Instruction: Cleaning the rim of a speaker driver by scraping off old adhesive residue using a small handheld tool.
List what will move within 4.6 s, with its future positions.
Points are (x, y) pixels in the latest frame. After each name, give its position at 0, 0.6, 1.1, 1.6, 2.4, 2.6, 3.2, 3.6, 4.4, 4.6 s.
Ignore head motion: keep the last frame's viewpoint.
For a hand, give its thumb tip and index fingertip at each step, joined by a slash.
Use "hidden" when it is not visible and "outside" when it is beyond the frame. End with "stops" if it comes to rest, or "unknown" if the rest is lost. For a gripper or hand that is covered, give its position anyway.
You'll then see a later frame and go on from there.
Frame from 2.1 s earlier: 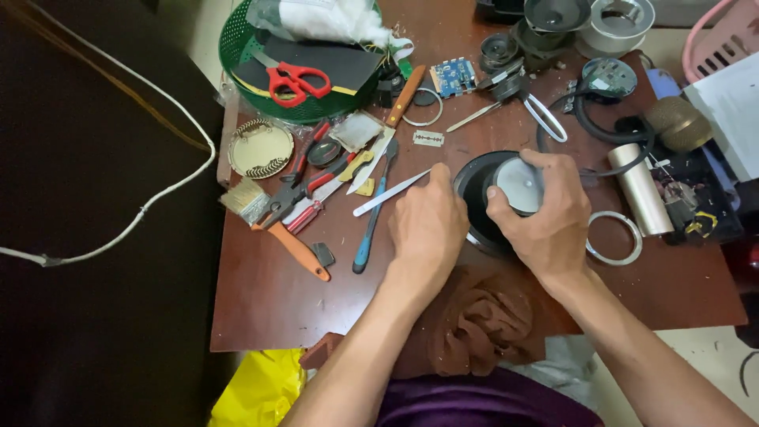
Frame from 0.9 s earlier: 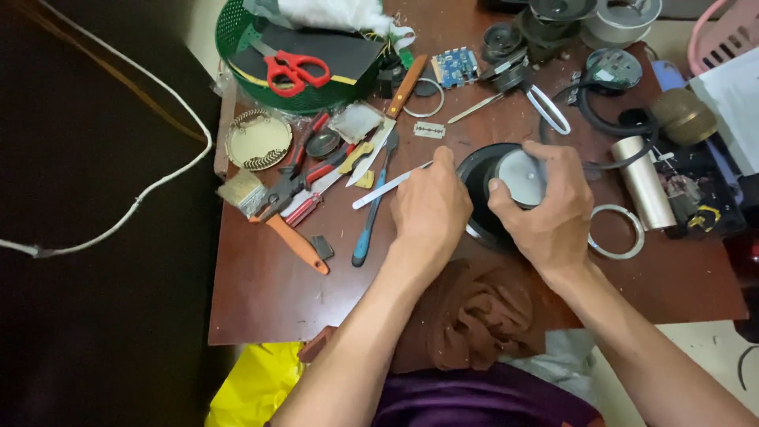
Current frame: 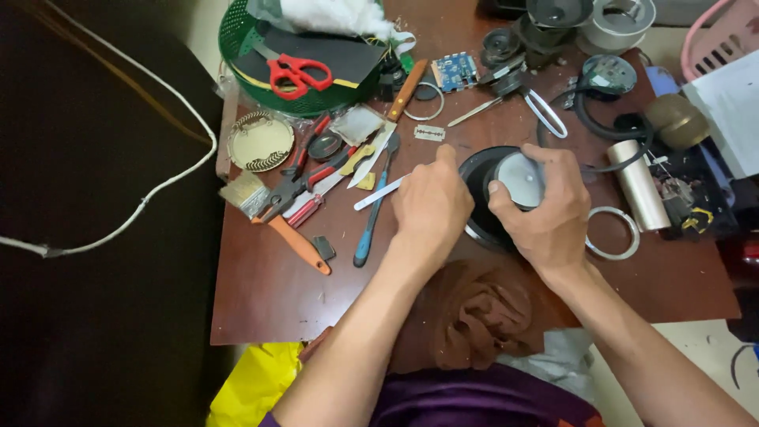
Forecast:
metal tweezers: (383, 192) (383, 192) (383, 192) (395, 172) (456, 203) (449, 195) (452, 208) (443, 205) (459, 212) (458, 216)
small black-handled screwdriver: hidden (394, 215) (369, 207) (344, 199) stops
left hand: (450, 184)/(448, 176) (413, 205)/(415, 213) (354, 194)/(332, 157) (386, 202)/(377, 189) (454, 215)/(453, 199) (447, 204)/(444, 194) (464, 201)/(461, 192) (460, 190)/(462, 185) (457, 201)/(454, 204) (458, 207)/(454, 211)
right hand: (493, 182)/(528, 149) (435, 216)/(420, 199) (415, 215)/(412, 213) (445, 206)/(443, 205) (509, 170)/(535, 143) stops

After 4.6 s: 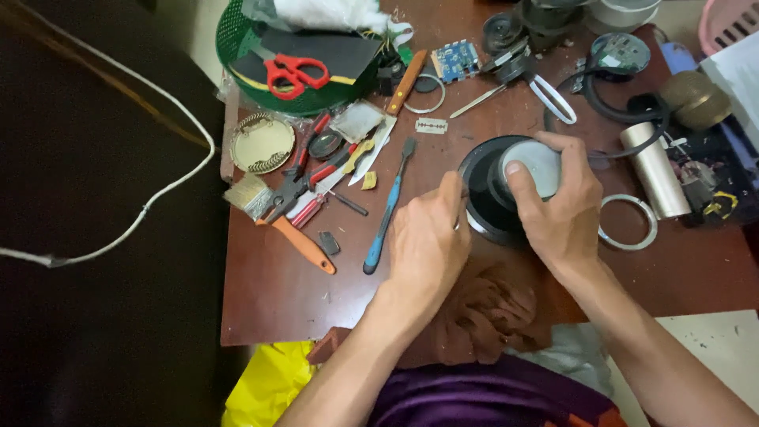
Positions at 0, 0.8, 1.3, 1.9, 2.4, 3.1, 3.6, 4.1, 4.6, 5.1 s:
metal tweezers: (459, 213) (461, 210) (463, 205) (441, 217) (444, 216) (446, 215) (446, 212) (450, 201) (452, 205) (452, 217)
left hand: (458, 205)/(455, 209) (458, 198)/(456, 200) (458, 194)/(458, 197) (457, 201)/(449, 195) (459, 199)/(455, 198) (456, 201)/(449, 204) (456, 199)/(447, 203) (462, 189)/(451, 193) (462, 193)/(453, 194) (462, 204)/(454, 207)
right hand: (513, 159)/(541, 132) (511, 163)/(540, 135) (514, 161)/(541, 132) (507, 163)/(538, 132) (496, 186)/(547, 128) (486, 194)/(547, 131) (488, 197)/(542, 137) (496, 184)/(545, 134) stops

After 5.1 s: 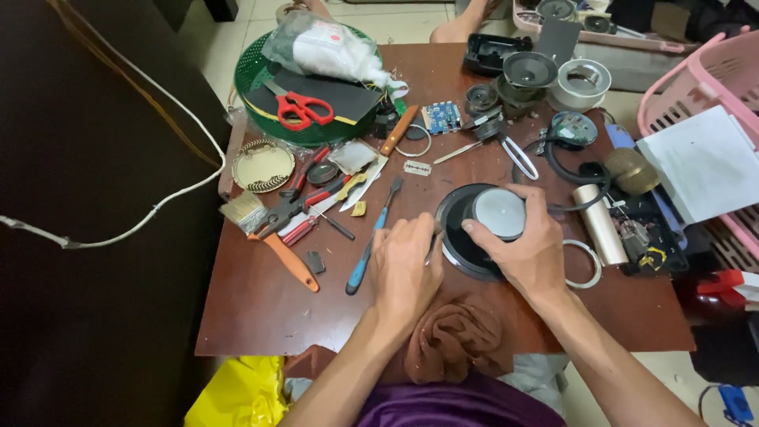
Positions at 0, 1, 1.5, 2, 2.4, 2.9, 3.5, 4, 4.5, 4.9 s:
left hand: (440, 238)/(433, 240) (447, 234)/(441, 235) (447, 234)/(439, 236) (447, 224)/(441, 227) (441, 233)/(432, 238) (441, 230)/(436, 234) (443, 228)/(436, 233) (444, 233)/(438, 238) (444, 226)/(436, 230) (441, 227)/(432, 235)

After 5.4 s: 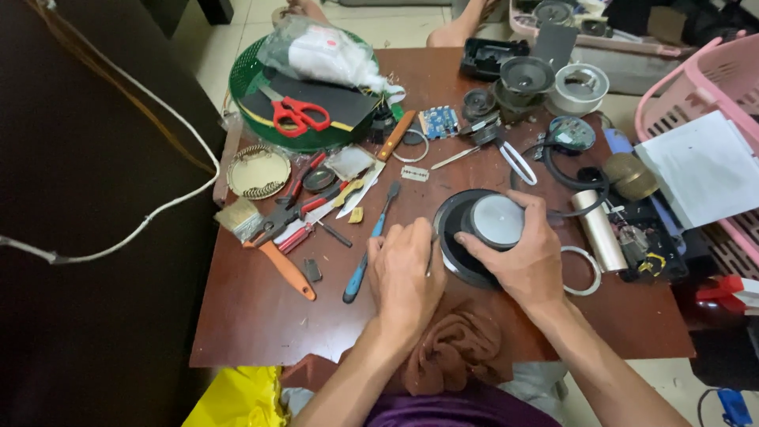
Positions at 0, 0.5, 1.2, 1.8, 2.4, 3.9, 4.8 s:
black speaker driver with silver magnet: (486, 231) (487, 231) (493, 231) (505, 222) (486, 237) (486, 235) (487, 230)
metal tweezers: (429, 260) (430, 252) (368, 214) (391, 226) (392, 233) stops
left hand: (435, 242)/(426, 252) (436, 241)/(429, 249) (396, 239)/(380, 230) (401, 252)/(388, 232) (400, 250)/(386, 243) (449, 251)/(436, 246) (463, 267)/(442, 236)
right hand: (460, 237)/(512, 192) (461, 233)/(513, 190) (469, 231)/(519, 195) (475, 230)/(531, 194) (462, 241)/(509, 202) (464, 235)/(507, 201) (466, 229)/(512, 202)

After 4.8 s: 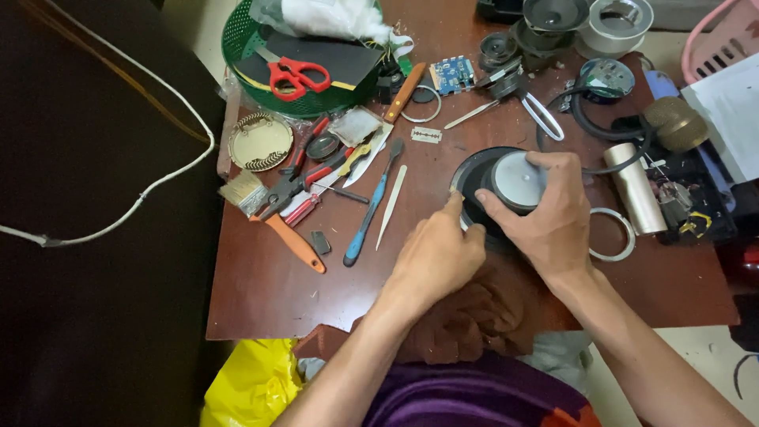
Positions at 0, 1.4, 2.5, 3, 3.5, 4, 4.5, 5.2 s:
left hand: (479, 234)/(456, 200) (461, 256)/(448, 202) (457, 240)/(449, 189) (464, 246)/(450, 194) (464, 245)/(450, 196) (459, 221)/(454, 183) (452, 216)/(453, 206) (452, 201)/(450, 196)

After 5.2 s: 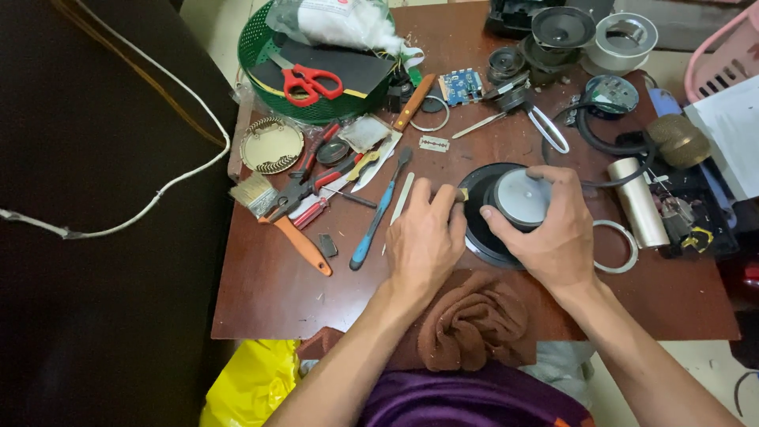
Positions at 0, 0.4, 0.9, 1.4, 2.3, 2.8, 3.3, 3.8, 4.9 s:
small yellow sandpaper piece: (464, 193) (460, 195) (463, 197) (463, 200) (462, 204) (460, 209) (461, 198) (461, 199) hidden
left hand: (459, 209)/(457, 204) (456, 213)/(456, 203) (457, 208)/(457, 201) (462, 213)/(452, 211) (464, 220)/(453, 224) (464, 233)/(462, 212) (468, 240)/(453, 201) (469, 246)/(455, 202) (437, 197)/(430, 200)

